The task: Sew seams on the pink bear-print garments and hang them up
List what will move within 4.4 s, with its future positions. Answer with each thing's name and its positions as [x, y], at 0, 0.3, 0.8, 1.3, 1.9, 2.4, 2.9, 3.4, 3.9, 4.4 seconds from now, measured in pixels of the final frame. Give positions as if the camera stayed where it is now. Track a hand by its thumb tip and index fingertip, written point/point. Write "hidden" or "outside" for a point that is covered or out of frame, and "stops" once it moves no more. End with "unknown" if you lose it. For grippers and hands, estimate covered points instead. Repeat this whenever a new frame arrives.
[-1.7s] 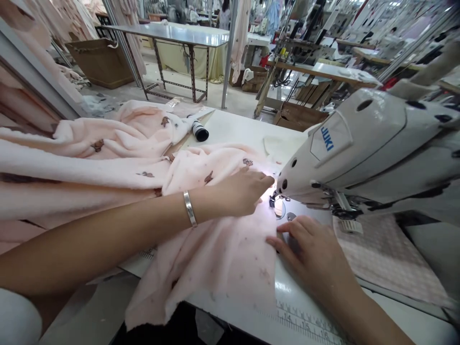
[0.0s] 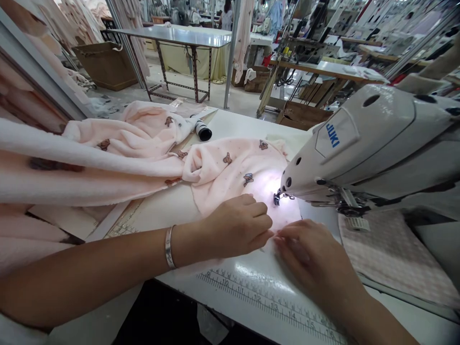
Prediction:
pink bear-print fleece garment: [224, 174] [225, 175] [224, 175] [228, 167] [225, 165] [228, 166] [227, 167] [228, 168] [227, 164] [202, 196]
left hand: [272, 231]/[257, 232] [263, 235]/[256, 233] [259, 242]/[261, 236] [271, 210]/[272, 201] [272, 216]/[272, 203] [267, 218]/[269, 210] [271, 218]/[273, 208] [270, 215]/[265, 221] [273, 201]/[265, 206] [252, 230]/[251, 235]
right hand: [277, 243]/[278, 242] [273, 237]/[270, 236] [271, 256]/[262, 249] [285, 225]/[277, 216] [278, 220]/[276, 224] [279, 226]/[278, 232] [280, 231]/[276, 233] [308, 213]/[291, 214] [292, 217]/[287, 205] [281, 237]/[275, 225]

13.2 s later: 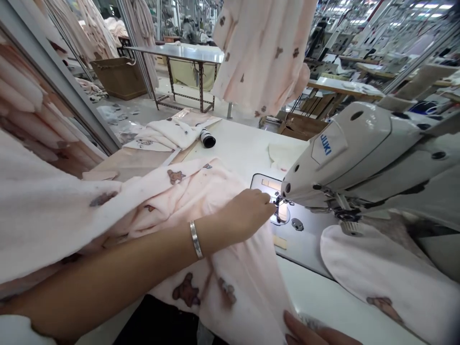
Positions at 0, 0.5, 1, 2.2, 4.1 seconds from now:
pink bear-print fleece garment: [205, 225] [214, 218] [209, 227] [208, 218] [226, 316]
left hand: [259, 215]/[262, 221] [281, 240]/[279, 220] [285, 328]/[291, 313] [267, 253]/[271, 228] [212, 257]/[216, 234]

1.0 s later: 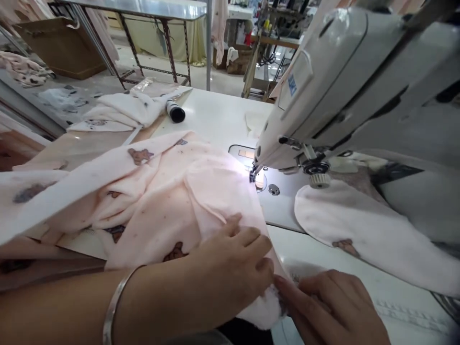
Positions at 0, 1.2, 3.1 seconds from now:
pink bear-print fleece garment: [183, 206] [182, 198] [183, 292]
left hand: [260, 283]/[266, 269] [242, 221]/[247, 197] [121, 236]/[153, 208]
right hand: [298, 297]/[280, 281] [271, 259]/[254, 245] outside/[312, 327]

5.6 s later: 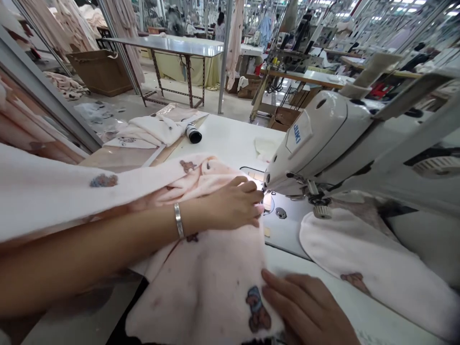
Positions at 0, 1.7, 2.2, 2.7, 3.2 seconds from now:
pink bear-print fleece garment: [205, 244] [192, 256] [194, 278] [191, 337] outside
left hand: [262, 222]/[258, 212] [246, 229]/[243, 221] [218, 250]/[252, 275] [241, 338]/[217, 324] [239, 328]/[241, 320]
right hand: [280, 307]/[267, 293] [270, 338]/[261, 329] [245, 306]/[258, 316] outside/[249, 283] outside

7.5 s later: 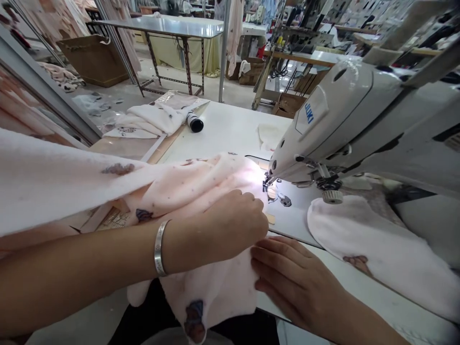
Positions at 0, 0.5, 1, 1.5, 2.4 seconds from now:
pink bear-print fleece garment: [205, 216] [204, 227] [203, 216] [218, 197] [213, 174]
left hand: [249, 228]/[246, 235] [254, 221]/[255, 213] [257, 182]/[258, 187] [265, 159]/[273, 150] [249, 222]/[247, 222]
right hand: [263, 282]/[254, 266] [265, 262]/[257, 251] [272, 224]/[269, 214] [291, 199]/[287, 195] [271, 228]/[265, 227]

